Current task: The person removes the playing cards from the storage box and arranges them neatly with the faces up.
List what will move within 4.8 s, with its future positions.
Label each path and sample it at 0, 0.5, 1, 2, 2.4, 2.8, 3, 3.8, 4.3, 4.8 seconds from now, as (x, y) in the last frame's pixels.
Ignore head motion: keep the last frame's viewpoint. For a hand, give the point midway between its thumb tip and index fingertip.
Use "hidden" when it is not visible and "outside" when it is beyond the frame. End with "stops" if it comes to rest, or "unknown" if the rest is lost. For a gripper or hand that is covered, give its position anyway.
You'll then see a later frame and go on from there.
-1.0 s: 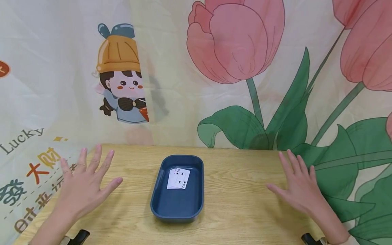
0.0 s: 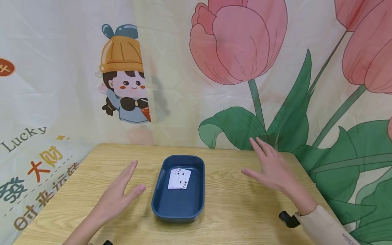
left hand: (133, 171) (148, 177) (154, 183) (155, 187) (152, 189) stops
right hand: (235, 153) (215, 151) (198, 154) (176, 164) (173, 167) (169, 172) (169, 173) stops

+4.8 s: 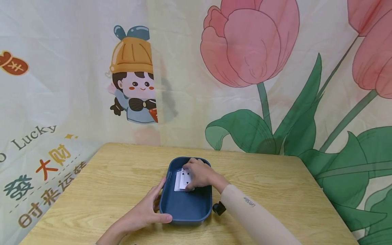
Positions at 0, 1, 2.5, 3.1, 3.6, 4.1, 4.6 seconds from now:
two of spades playing card: (186, 178) (218, 168) (225, 178) stops
right hand: (175, 176) (204, 167) (211, 177) (210, 177) (210, 178) (210, 176) (208, 168)

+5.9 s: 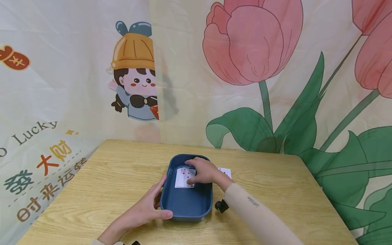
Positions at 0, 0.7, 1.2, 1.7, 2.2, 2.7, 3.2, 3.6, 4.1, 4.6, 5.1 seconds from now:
three of diamonds playing card: (187, 178) (187, 177) (187, 177) (187, 173) (199, 169) (222, 171) (239, 177) stops
right hand: (176, 171) (176, 175) (176, 174) (175, 171) (187, 168) (209, 170) (225, 176) stops

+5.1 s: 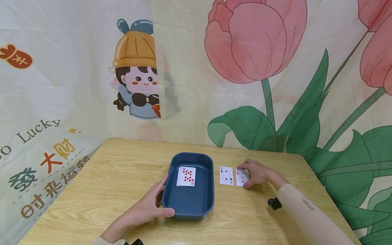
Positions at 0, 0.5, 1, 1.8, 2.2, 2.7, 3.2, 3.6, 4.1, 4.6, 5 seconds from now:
right hand: (228, 176) (228, 176) (229, 175) (207, 164) (194, 163) (182, 166) (178, 169) (175, 170) stops

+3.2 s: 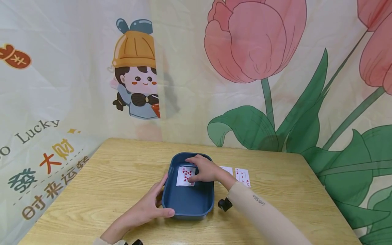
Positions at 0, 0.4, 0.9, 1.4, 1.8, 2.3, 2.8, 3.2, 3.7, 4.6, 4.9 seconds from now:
ten of hearts playing card: (187, 176) (187, 176) (187, 176) (187, 176) (187, 174) (192, 172) (209, 167) (223, 164) (250, 169) (259, 179) (259, 179)
right hand: (177, 169) (175, 170) (175, 173) (176, 173) (175, 172) (180, 170) (196, 166) (211, 163) (236, 168) (244, 178) (243, 178)

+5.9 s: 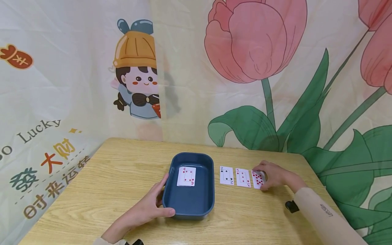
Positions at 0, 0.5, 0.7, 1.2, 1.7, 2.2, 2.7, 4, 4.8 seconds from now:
right hand: (244, 179) (244, 179) (243, 179) (241, 175) (219, 161) (190, 164) (179, 170) (175, 174) (175, 173)

